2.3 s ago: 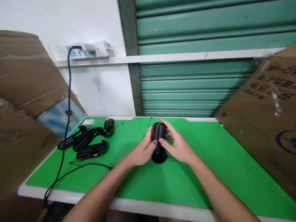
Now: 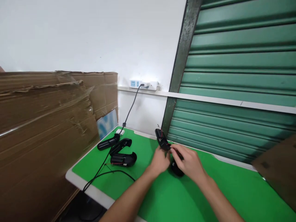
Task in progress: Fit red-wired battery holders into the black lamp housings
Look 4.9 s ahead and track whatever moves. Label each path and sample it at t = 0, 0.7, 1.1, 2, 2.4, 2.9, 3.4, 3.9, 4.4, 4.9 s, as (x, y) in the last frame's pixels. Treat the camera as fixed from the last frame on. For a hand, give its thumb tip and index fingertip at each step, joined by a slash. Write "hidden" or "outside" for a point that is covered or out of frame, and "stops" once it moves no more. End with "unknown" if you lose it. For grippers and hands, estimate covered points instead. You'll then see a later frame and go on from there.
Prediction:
black lamp housing with red wires: (162, 141) (182, 163) (181, 162) (182, 161) (182, 161) (183, 162) (182, 161) (185, 163) (183, 161) (185, 161)
right hand: (172, 150)/(168, 147) (196, 148)/(191, 142) (192, 152)/(190, 153) (186, 156)/(182, 153) (185, 160)/(182, 150) (185, 160)/(187, 150) (185, 161)/(183, 158) (187, 164)/(184, 164) (186, 160)/(188, 155) (186, 160)/(188, 153)

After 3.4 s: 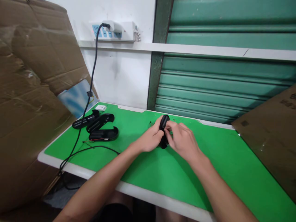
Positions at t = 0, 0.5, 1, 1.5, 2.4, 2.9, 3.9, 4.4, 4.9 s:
black lamp housing with red wires: (164, 130) (167, 131) (165, 130) (166, 129) (169, 131) (168, 131) (143, 114) (145, 120) (147, 127)
black lamp housing with red wires: (104, 134) (104, 134) (104, 134) (104, 134) (104, 134) (104, 134) (104, 134) (102, 137) (134, 118)
left hand: (163, 131)/(165, 115) (166, 137)/(172, 121) (164, 129)/(165, 115) (165, 131)/(165, 114) (167, 129)/(169, 118) (168, 130)/(169, 120) (142, 113)/(142, 107) unknown
right hand: (167, 130)/(165, 126) (170, 132)/(166, 133) (168, 128)/(171, 123) (168, 129)/(170, 121) (168, 131)/(169, 110) (167, 132)/(167, 114) (180, 121)/(177, 118) (107, 130)/(110, 126) (146, 110)/(144, 112)

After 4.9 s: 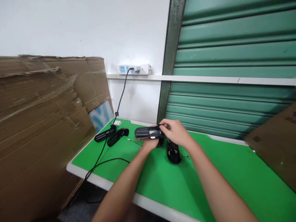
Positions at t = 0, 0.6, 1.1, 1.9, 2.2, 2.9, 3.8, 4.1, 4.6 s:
black lamp housing with red wires: (173, 152) (173, 152) (173, 152) (179, 151) (183, 152) stops
black lamp housing with red wires: (149, 133) (167, 128) (161, 127) (152, 124) (153, 124) (167, 131) (168, 140) (171, 142) (168, 140)
thin loose wire with connector: (186, 156) (186, 156) (186, 156) (176, 142) (197, 148) (208, 166) stops
left hand: (162, 128)/(161, 126) (167, 126)/(171, 128) (164, 126)/(158, 120) (156, 124)/(151, 120) (156, 124)/(152, 120) (170, 134)/(164, 125) (171, 133)/(172, 131) (180, 141)/(175, 132) (170, 131)/(171, 129)
right hand: (161, 126)/(158, 127) (188, 126)/(184, 122) (181, 134)/(180, 134) (173, 141)/(171, 142) (189, 139)/(187, 139) (176, 140)/(174, 135) (181, 142)/(179, 141) (179, 135)/(180, 135) (180, 139)/(180, 140)

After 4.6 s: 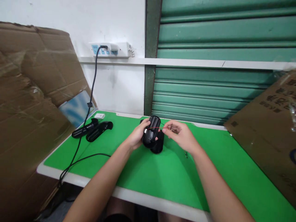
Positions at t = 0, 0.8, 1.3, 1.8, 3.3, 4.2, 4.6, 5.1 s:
right hand: (162, 129)/(163, 130) (167, 131)/(167, 134) (164, 132)/(163, 131) (165, 127)/(165, 126) (160, 123)/(164, 125) (157, 132)/(156, 122) (157, 132)/(156, 123) (158, 131)/(158, 126)

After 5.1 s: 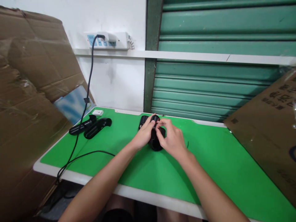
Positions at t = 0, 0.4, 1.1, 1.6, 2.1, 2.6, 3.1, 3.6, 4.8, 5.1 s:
left hand: (154, 120)/(157, 114) (154, 120)/(157, 116) (155, 121)/(159, 119) (154, 121)/(159, 117) (154, 122)/(158, 116) (155, 134)/(156, 116) (158, 132)/(156, 113) stops
right hand: (158, 128)/(158, 123) (158, 128)/(158, 127) (158, 128)/(158, 127) (159, 129)/(159, 128) (158, 129)/(158, 130) (160, 131)/(160, 133) (159, 128)/(161, 126) (162, 130)/(160, 130) (161, 129)/(161, 129) (160, 130)/(161, 127)

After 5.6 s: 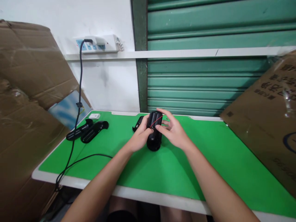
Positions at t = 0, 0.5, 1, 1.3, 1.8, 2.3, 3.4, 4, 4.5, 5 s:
black lamp housing with red wires: (154, 129) (154, 130) (154, 130) (154, 130) (149, 126) (121, 120) (123, 119) (122, 122) (130, 125) (128, 125)
left hand: (154, 130)/(155, 115) (153, 126)/(154, 115) (153, 128)/(154, 116) (154, 129)/(154, 116) (151, 124)/(149, 113) (121, 117)/(116, 110) (128, 117)/(126, 113) (145, 131)/(142, 128) (127, 118)/(128, 117) (106, 127)/(105, 119)
right hand: (156, 126)/(156, 109) (155, 129)/(154, 110) (154, 130)/(154, 111) (154, 130)/(153, 112) (159, 121)/(164, 104) (174, 118)/(170, 110) (164, 124)/(161, 128) (181, 118)/(175, 115) (174, 120)/(169, 122) (171, 120)/(166, 123)

